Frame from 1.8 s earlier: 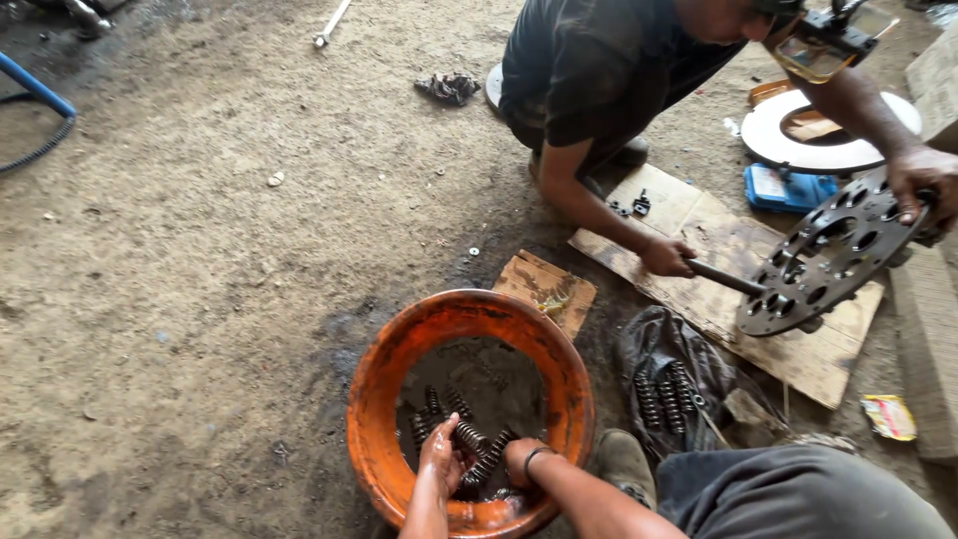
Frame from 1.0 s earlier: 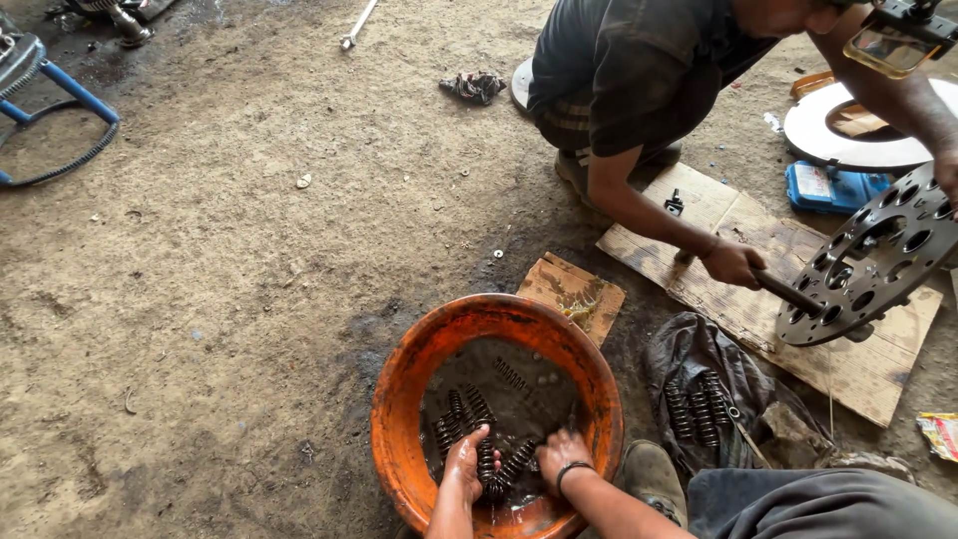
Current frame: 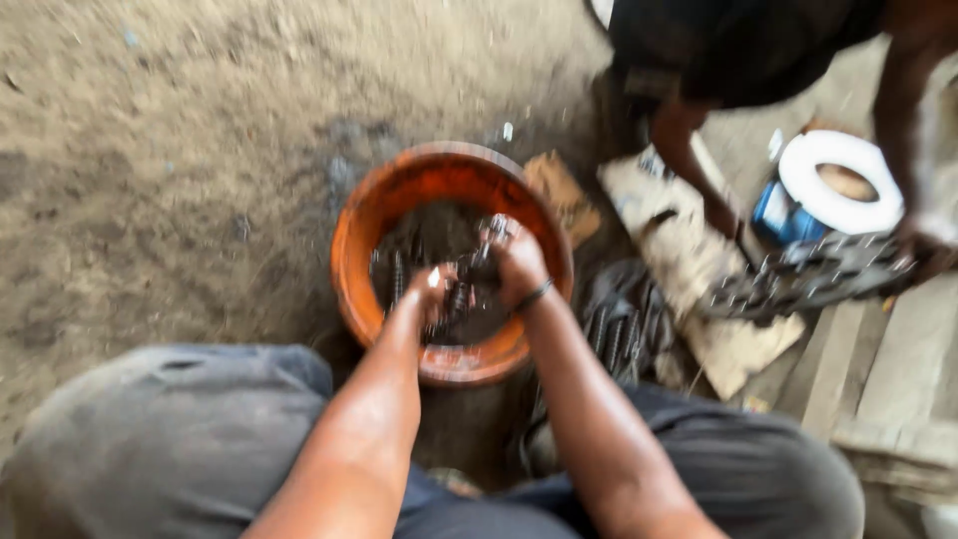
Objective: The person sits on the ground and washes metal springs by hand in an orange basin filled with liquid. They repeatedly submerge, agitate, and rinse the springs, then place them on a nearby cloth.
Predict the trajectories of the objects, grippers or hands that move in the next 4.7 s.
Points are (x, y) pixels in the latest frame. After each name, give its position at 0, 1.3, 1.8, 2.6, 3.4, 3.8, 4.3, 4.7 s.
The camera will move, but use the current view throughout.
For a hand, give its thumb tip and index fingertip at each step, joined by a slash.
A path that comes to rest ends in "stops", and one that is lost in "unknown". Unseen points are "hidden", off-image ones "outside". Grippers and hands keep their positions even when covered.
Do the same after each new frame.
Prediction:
metal coil spring: (458, 292) (452, 275) (461, 287) (459, 280) (469, 303) (464, 294) (455, 281) (442, 279)
small dark scrubbing rag: (491, 240) (463, 245) (483, 247) (478, 297) (501, 324) (494, 315) (479, 312) (468, 296)
left hand: (446, 268)/(463, 278) (472, 281)/(458, 274) (468, 288)/(456, 280) (439, 270)/(439, 282) (470, 304)/(463, 317) (460, 299)/(467, 305) (433, 268)/(435, 273) (430, 265)/(435, 270)
right hand: (484, 236)/(487, 226) (463, 252)/(457, 248) (496, 225)/(483, 236) (466, 289)/(470, 267) (489, 293)/(485, 307) (490, 289)/(483, 291) (470, 286)/(470, 284) (454, 296)/(452, 283)

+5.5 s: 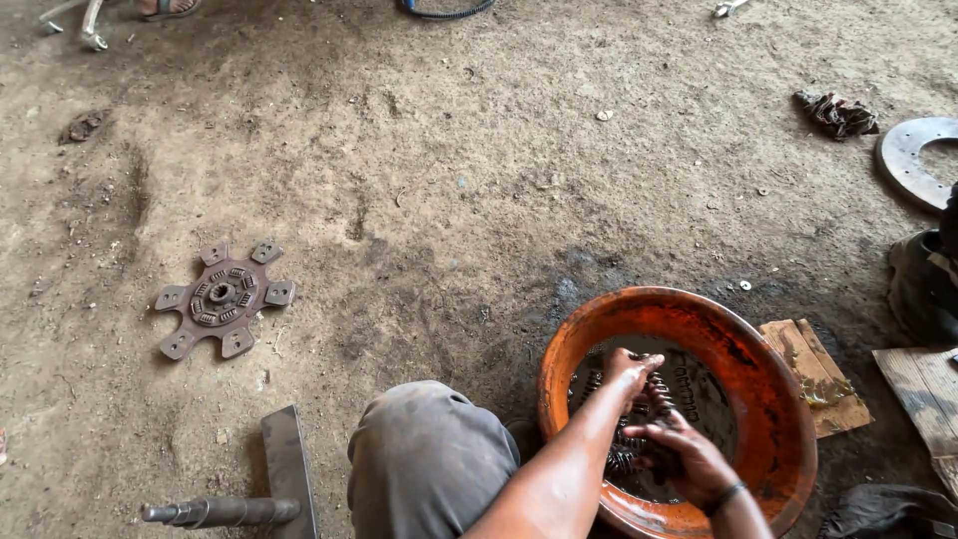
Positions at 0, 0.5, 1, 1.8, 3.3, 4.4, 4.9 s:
metal coil spring: (659, 397) (666, 405) (669, 388) (667, 380) (619, 431) (654, 396) (662, 425)
small dark scrubbing rag: (659, 454) (662, 440) (665, 427) (684, 452) (689, 445) (669, 429) (684, 430)
left hand: (662, 357)/(653, 363) (669, 363)/(666, 367) (673, 344)/(642, 359) (651, 336)/(659, 343) (630, 415)/(619, 416) (664, 371)/(643, 376) (679, 407)/(680, 404)
right hand: (653, 427)/(645, 405) (637, 440)/(655, 440) (644, 430)/(655, 402) (679, 432)/(667, 399) (689, 453)/(696, 439) (667, 394)/(658, 392) (681, 399)/(677, 400)

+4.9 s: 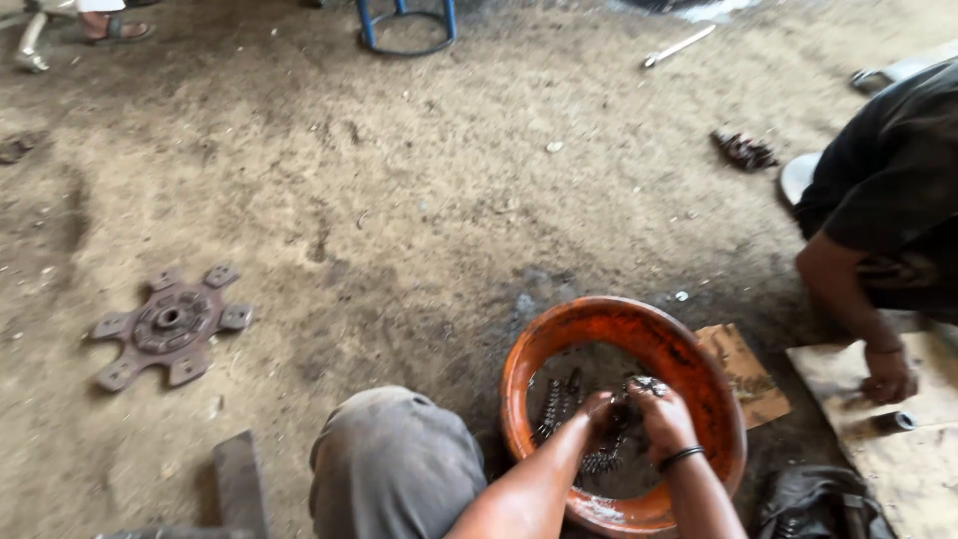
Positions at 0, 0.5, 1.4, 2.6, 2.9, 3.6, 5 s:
metal coil spring: (618, 415) (621, 424) (646, 396) (649, 415) (648, 429) (797, 457) hidden
metal coil spring: hidden hidden hidden hidden hidden (589, 414) (582, 461)
small dark scrubbing rag: (636, 412) (652, 409) (622, 433) hidden hidden hidden (625, 448)
left hand: (632, 397)/(633, 394) (634, 442)/(634, 426) (619, 389)/(620, 406) (593, 437)/(590, 436) (584, 433)/(579, 437) (602, 419)/(589, 405) (586, 458)/(581, 456)
right hand: (632, 384)/(630, 386) (658, 376)/(652, 385) (626, 411)/(623, 409) (643, 426)/(663, 428) (638, 434)/(655, 445) (785, 456)/(796, 477) (624, 443)/(633, 442)

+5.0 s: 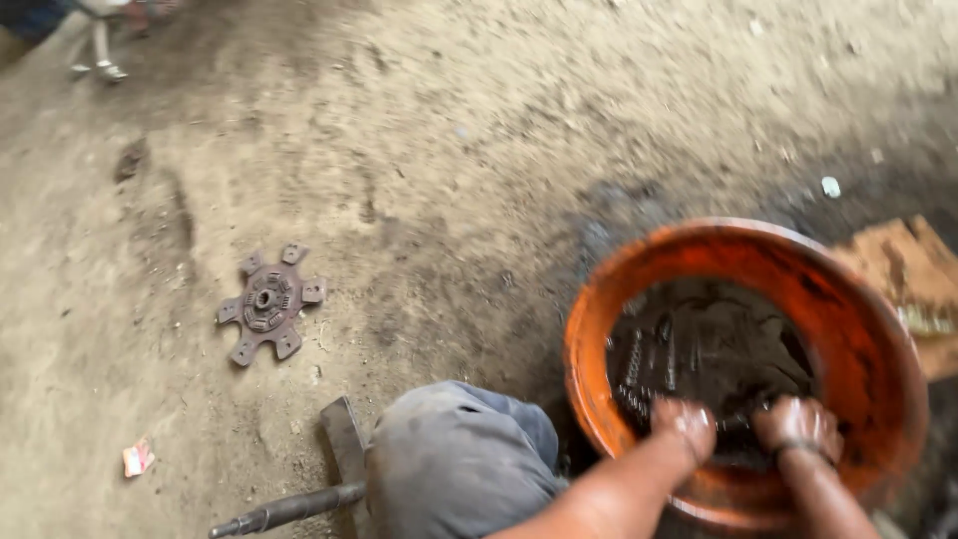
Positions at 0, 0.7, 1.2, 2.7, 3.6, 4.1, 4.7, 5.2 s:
metal coil spring: (704, 427) (673, 380) (707, 377) (767, 417) (749, 419) (767, 417) (761, 427) (698, 421)
small dark scrubbing rag: (763, 412) (784, 415) (801, 417) hidden hidden hidden hidden (777, 427)
left hand: (707, 425)/(703, 420) (695, 364)/(688, 347) (707, 356)/(715, 361) (770, 363)/(764, 378) (763, 366)/(750, 388) (793, 398)/(752, 391) (774, 407)/(759, 417) (708, 381)/(703, 398)
right hand: (760, 407)/(774, 402) (756, 407)/(760, 420) (768, 463)/(770, 433) (802, 365)/(787, 384) (782, 386)/(780, 394) (794, 386)/(777, 397) (789, 397)/(784, 408) (762, 458)/(764, 438)

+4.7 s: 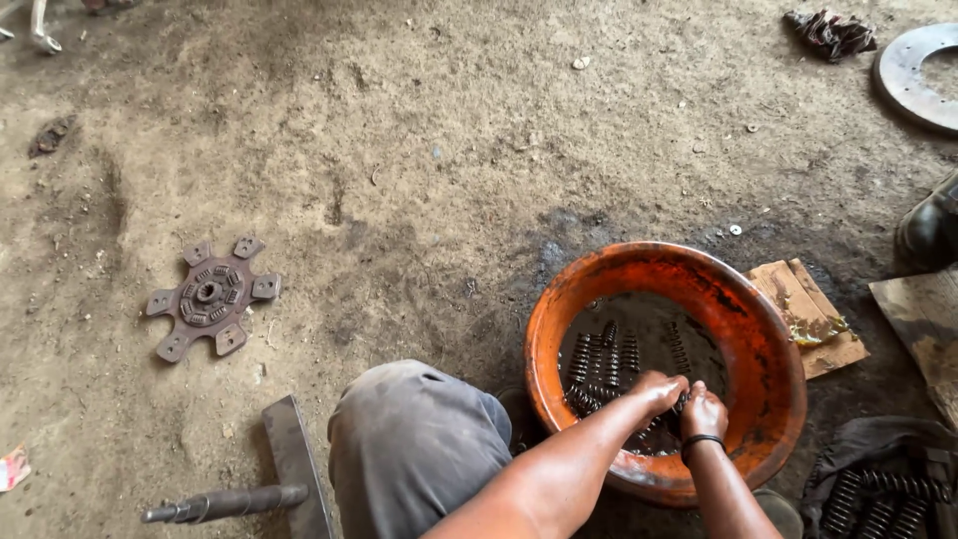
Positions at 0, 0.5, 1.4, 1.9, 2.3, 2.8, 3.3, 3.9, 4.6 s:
metal coil spring: (677, 404) (627, 403) (631, 392) (692, 387) (666, 343) (702, 394) (645, 392) (638, 398) (698, 391)
small dark scrubbing rag: hidden (688, 405) (659, 402) (713, 381) (703, 390) (692, 400) (681, 411) (649, 429) (709, 390)
left hand: (688, 383)/(676, 395) (636, 368)/(631, 385) (628, 361)/(616, 363) (693, 353)/(683, 349) (682, 334)/(652, 339) (722, 364)/(714, 372) (665, 358)/(661, 373) (652, 372)/(644, 386) (691, 364)/(683, 378)
right hand: (698, 379)/(693, 391) (677, 431)/(678, 416) (653, 402)/(641, 389) (715, 364)/(716, 382) (688, 349)/(673, 354) (694, 367)/(685, 377) (676, 435)/(673, 404) (659, 435)/(655, 421) (709, 358)/(708, 374)

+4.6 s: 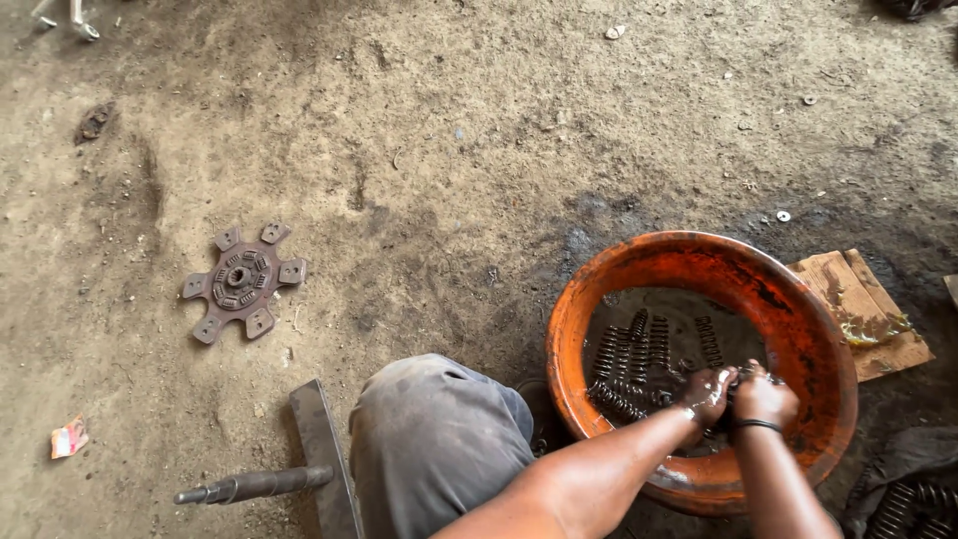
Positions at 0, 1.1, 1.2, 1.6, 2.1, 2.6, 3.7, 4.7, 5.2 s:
metal coil spring: (729, 392) (717, 392) (717, 389) (710, 348) (696, 367) (656, 343) (653, 335) (700, 361) (688, 352)
small dark scrubbing rag: (741, 392) hidden hidden hidden (715, 365) (771, 365) (700, 382) (722, 328) (740, 383)
left hand: (723, 364)/(713, 377) (739, 351)/(729, 372) (729, 343)/(728, 367) (716, 313)/(723, 326) (713, 316)/(727, 345) (630, 290)/(655, 320) (658, 309)/(650, 315) (704, 385)/(704, 347) (701, 363)/(698, 342)
right hand: (744, 359)/(742, 374) (754, 350)/(740, 354) (748, 346)/(739, 351) (726, 337)/(717, 348) (727, 357)/(719, 371) (765, 361)/(774, 372) (697, 364)/(696, 367) (728, 304)/(718, 310) (739, 368)/(750, 358)

